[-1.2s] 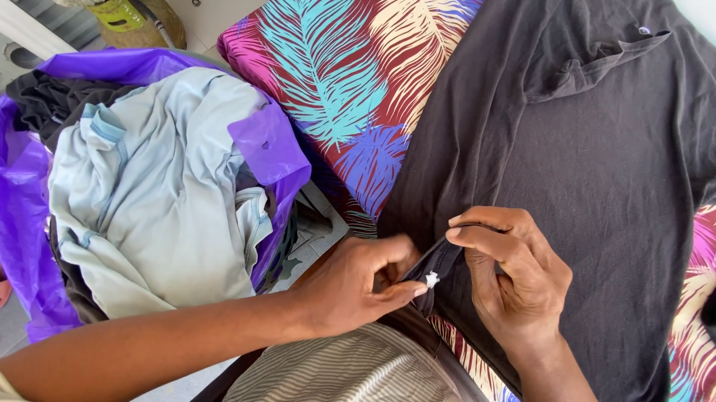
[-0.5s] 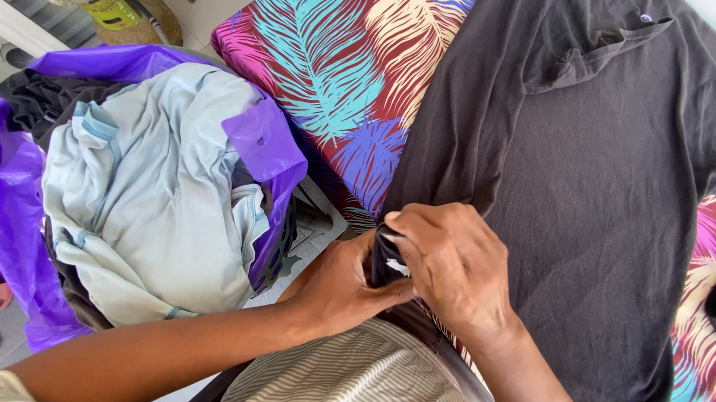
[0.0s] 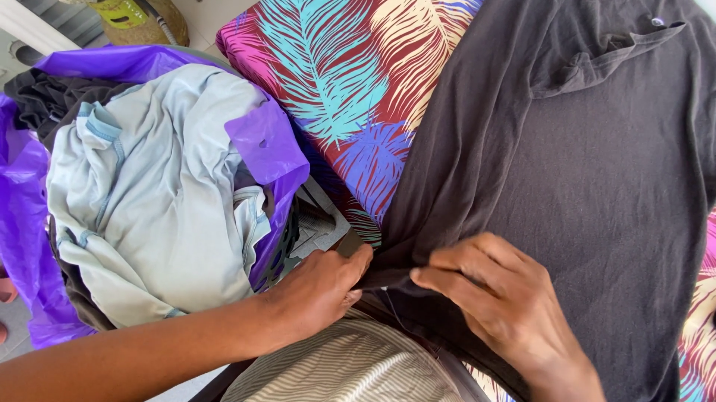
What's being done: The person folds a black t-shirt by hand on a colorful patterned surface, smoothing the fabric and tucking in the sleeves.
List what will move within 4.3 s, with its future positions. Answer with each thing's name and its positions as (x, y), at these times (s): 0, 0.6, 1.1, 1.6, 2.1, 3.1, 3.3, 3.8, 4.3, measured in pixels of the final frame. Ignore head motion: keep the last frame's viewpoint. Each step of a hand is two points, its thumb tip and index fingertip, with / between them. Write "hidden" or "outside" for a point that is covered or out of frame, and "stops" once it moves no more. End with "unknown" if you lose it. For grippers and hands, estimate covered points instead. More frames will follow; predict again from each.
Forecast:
black t-shirt: (578, 163) (581, 164) (585, 167) (594, 157) (581, 166) (589, 157) (581, 164) (592, 148) (601, 139)
left hand: (349, 293)/(361, 271) (357, 324)/(364, 292) (425, 173)/(405, 155) (537, 128)/(538, 88) outside outside outside (613, 40)/outside (597, 72)/(608, 5)
right hand: (444, 282)/(418, 275) (418, 371)/(425, 346) (502, 174)/(509, 188) (625, 99)/(640, 30) (699, 31)/(689, 10) outside (631, 29)/(680, 14) (622, 31)/(621, 17) outside

